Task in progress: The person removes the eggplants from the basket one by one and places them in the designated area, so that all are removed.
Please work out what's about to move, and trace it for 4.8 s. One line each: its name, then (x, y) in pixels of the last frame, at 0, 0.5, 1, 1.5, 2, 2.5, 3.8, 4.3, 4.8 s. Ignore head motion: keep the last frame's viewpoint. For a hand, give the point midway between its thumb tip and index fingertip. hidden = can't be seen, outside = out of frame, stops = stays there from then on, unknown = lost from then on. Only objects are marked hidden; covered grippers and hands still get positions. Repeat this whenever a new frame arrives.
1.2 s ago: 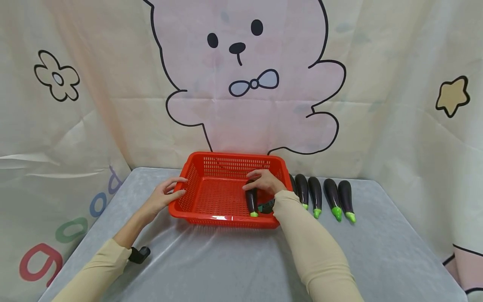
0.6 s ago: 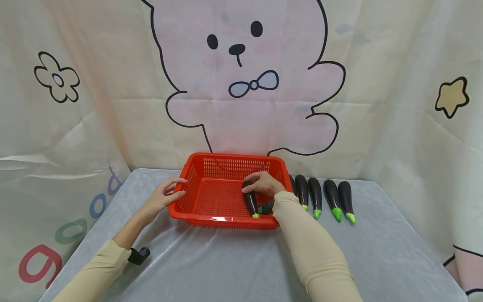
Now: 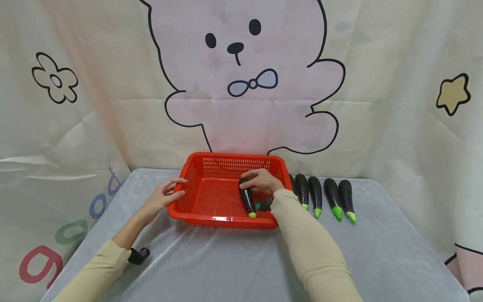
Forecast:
dark purple eggplant with green stem: (247, 197) (244, 187) (252, 181) (261, 177) (271, 173) (281, 174) (333, 184) (355, 193) (365, 198)
right hand: (244, 182) (243, 169) (252, 162) (262, 158) (274, 153) (287, 152) (339, 164) (361, 173) (371, 179)

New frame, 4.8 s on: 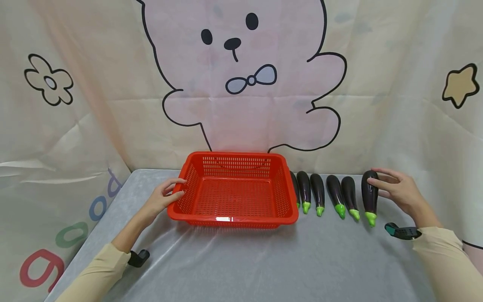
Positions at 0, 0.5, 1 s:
right hand: (376, 176) (373, 178) (367, 182)

